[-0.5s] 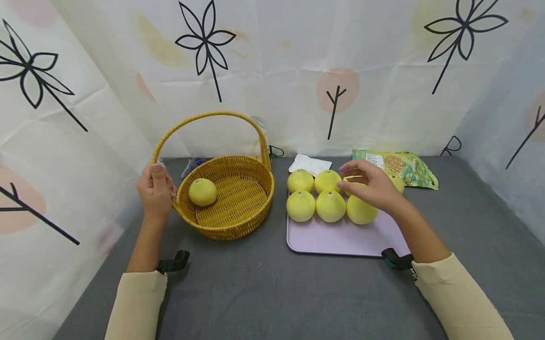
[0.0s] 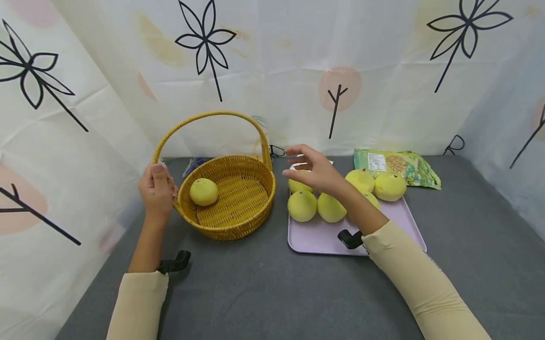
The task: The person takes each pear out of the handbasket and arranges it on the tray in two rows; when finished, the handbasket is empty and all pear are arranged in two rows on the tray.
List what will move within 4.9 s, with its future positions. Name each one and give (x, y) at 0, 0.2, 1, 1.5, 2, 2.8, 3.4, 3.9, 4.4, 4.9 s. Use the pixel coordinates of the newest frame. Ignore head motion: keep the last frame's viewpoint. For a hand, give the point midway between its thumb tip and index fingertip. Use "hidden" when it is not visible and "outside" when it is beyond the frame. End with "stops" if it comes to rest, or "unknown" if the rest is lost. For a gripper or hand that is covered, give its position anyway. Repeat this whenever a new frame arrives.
round yellow pear: (204, 192) (204, 192) (204, 192) (203, 191) (203, 190) (204, 188) (212, 191) (224, 196) (249, 206) (279, 211)
right hand: (284, 163) (265, 162) (210, 182) (200, 184) (200, 185) (201, 183) (210, 185) (225, 190) (250, 200) (282, 206)

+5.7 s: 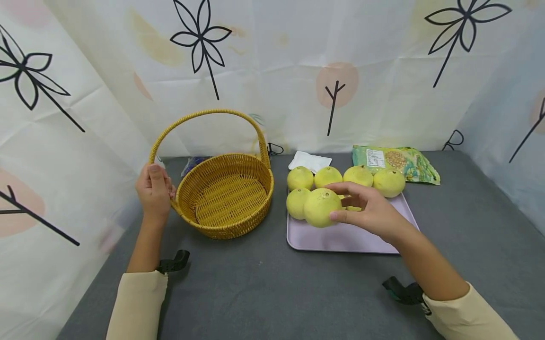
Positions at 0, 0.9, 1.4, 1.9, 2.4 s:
round yellow pear: (323, 208) (377, 183) (395, 186) (396, 201) (395, 205)
right hand: (327, 202) (381, 175) (400, 180) (401, 195) (400, 198)

